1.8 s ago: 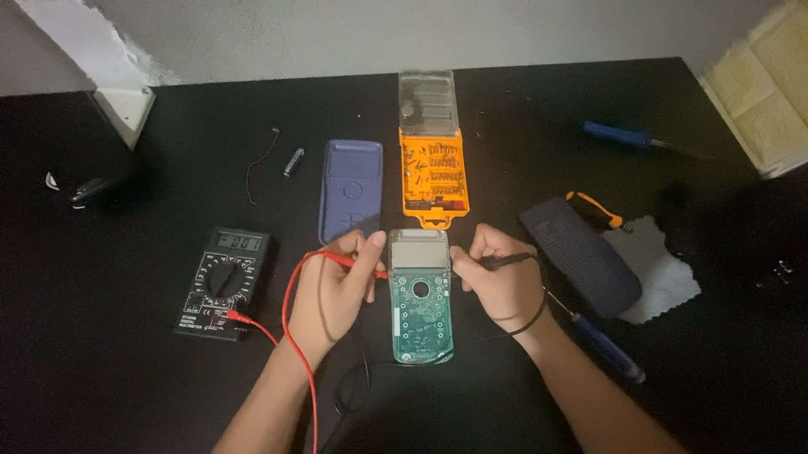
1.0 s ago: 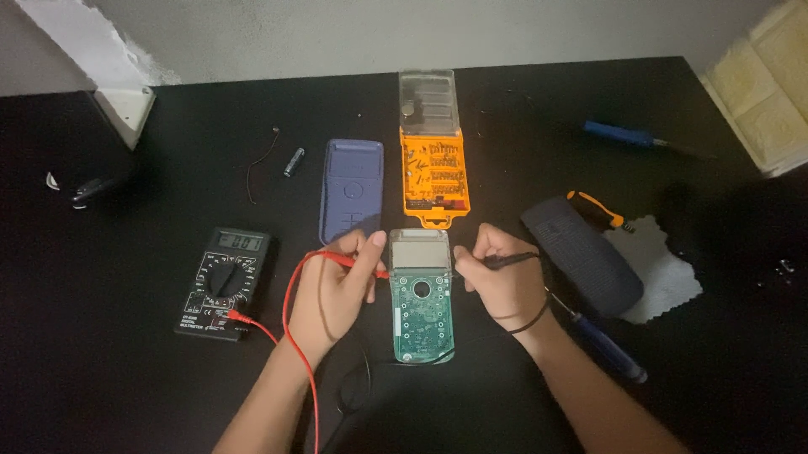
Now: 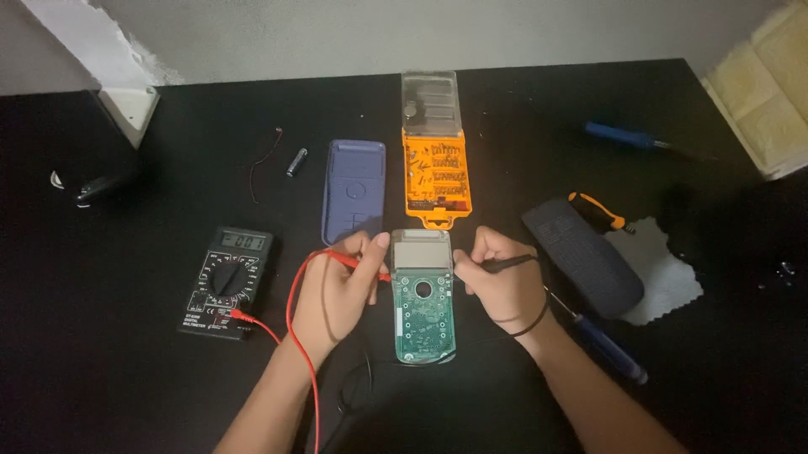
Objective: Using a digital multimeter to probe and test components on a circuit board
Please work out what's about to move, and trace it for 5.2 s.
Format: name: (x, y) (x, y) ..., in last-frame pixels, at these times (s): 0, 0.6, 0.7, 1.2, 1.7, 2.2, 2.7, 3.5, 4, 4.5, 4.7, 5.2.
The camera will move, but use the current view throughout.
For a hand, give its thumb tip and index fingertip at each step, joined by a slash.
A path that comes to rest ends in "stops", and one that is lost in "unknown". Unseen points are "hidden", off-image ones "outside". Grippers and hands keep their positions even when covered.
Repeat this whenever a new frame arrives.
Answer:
left hand: (386, 240)/(381, 280) (385, 241)/(380, 280) (386, 239)/(381, 279) (387, 241)/(380, 281) (383, 240)/(382, 279) (392, 250)/(386, 286) (393, 251)/(387, 286) (395, 250)/(386, 285) (392, 248)/(388, 285) (397, 251)/(389, 288) stops

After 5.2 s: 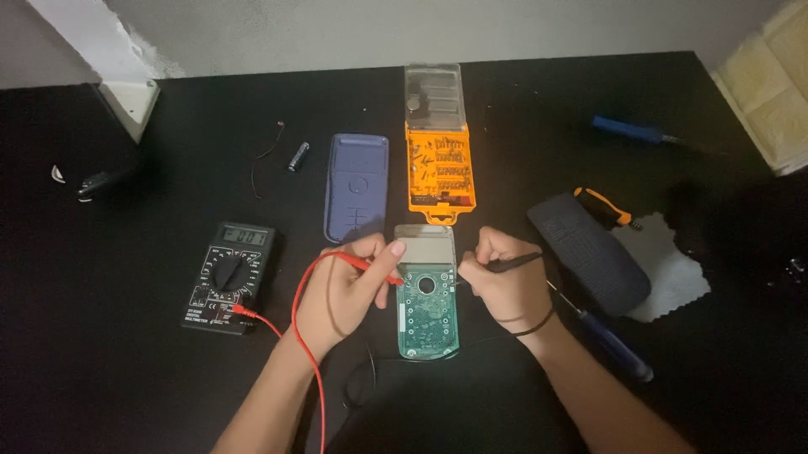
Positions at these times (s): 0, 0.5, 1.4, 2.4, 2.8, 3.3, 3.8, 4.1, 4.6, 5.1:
right hand: (468, 254)/(480, 276) (469, 255)/(480, 277) (459, 257)/(475, 281) (458, 260)/(475, 282) (459, 260)/(475, 282) (457, 258)/(475, 282) (456, 260)/(474, 282) (461, 261)/(477, 280) (463, 264)/(476, 282) (454, 263)/(472, 284)

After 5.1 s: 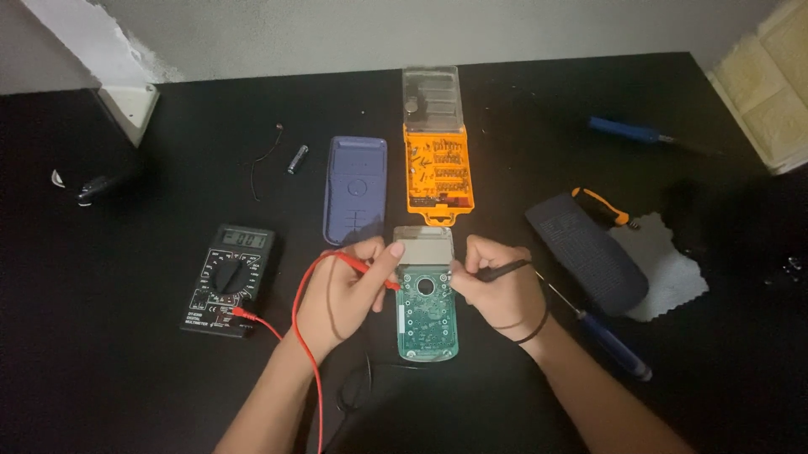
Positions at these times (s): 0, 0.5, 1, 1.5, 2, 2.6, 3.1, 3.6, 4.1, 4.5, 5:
right hand: (453, 265)/(470, 285) (447, 265)/(465, 285) (442, 274)/(463, 289) (438, 274)/(459, 292) (439, 275)/(460, 290) (434, 277)/(453, 286) (432, 274)/(455, 285) (439, 267)/(458, 279) stops

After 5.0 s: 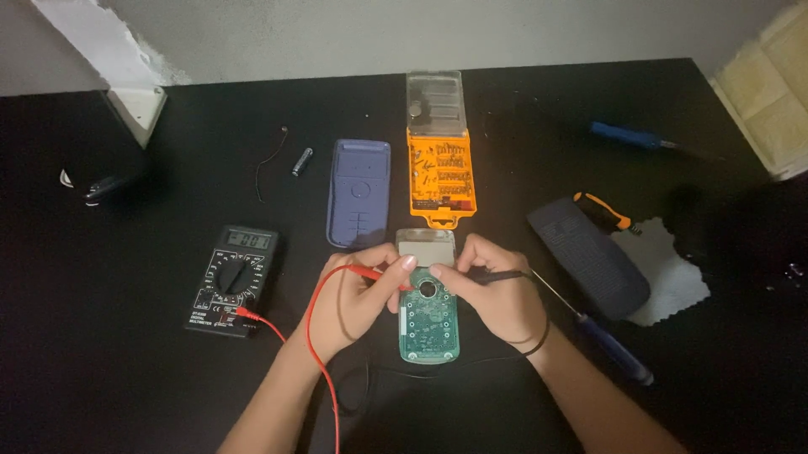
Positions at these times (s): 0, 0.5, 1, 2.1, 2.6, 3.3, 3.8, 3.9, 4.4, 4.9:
red test probe: (375, 275) (375, 275) (375, 275) (377, 276) (357, 262) (354, 260) (365, 268) (366, 268) stops
black test probe: (482, 277) (482, 279) (478, 284) (482, 276) (533, 247) (484, 273) (487, 267) (487, 267) (486, 267) (482, 276)
left hand: (412, 258)/(406, 291) (412, 258)/(403, 292) (412, 258)/(406, 291) (412, 259)/(406, 291) (391, 240)/(393, 273) (368, 228)/(389, 266) (382, 237)/(397, 281) (387, 238)/(400, 282) (393, 243)/(403, 286) (398, 242)/(403, 285)
right hand: (441, 271)/(461, 280) (436, 272)/(457, 283) (428, 284)/(450, 289) (432, 277)/(454, 285) (508, 213)/(511, 241) (455, 269)/(470, 282) (454, 262)/(470, 279) (451, 262)/(468, 279) (451, 261)/(465, 279) (447, 271)/(466, 287)

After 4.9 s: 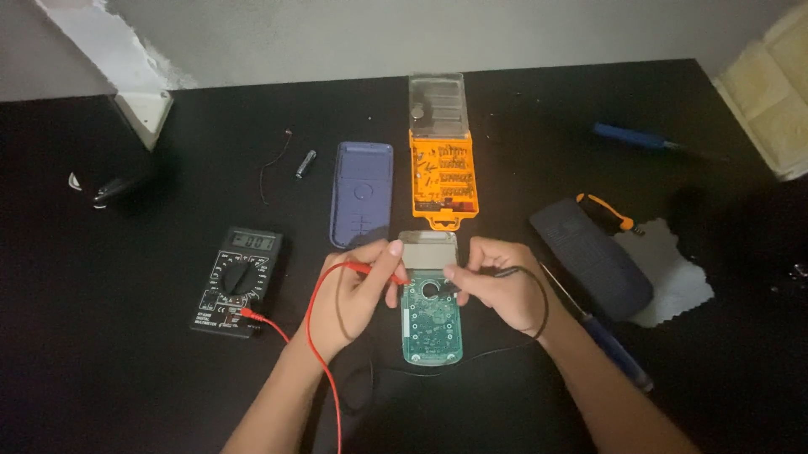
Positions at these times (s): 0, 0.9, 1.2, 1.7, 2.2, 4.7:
red test probe: (372, 272) (373, 272) (373, 272) (373, 272) (371, 272) (369, 306)
left hand: (400, 244)/(405, 286) (400, 245)/(405, 285) (400, 244)/(401, 287) (399, 244)/(404, 286) (398, 247)/(403, 285) outside
right hand: (449, 272)/(468, 288) (444, 274)/(464, 288) (447, 264)/(462, 279) (442, 289)/(460, 298) (445, 272)/(461, 286) (483, 271)/(475, 273)

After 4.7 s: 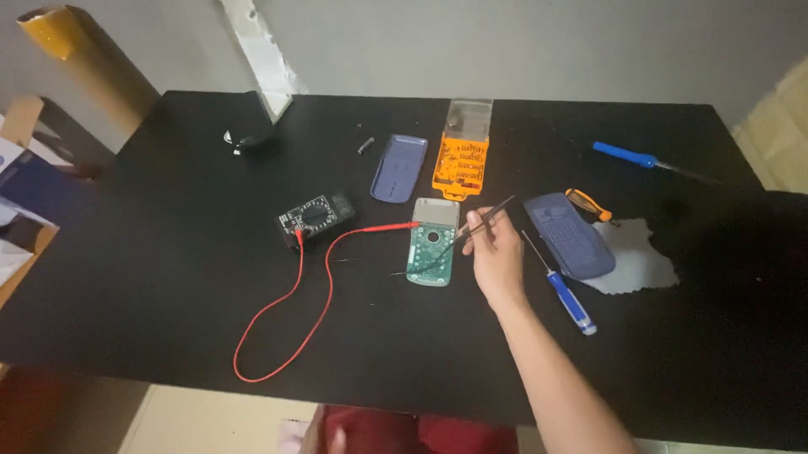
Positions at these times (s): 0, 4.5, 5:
black test probe: (485, 218) (470, 236) (470, 236)

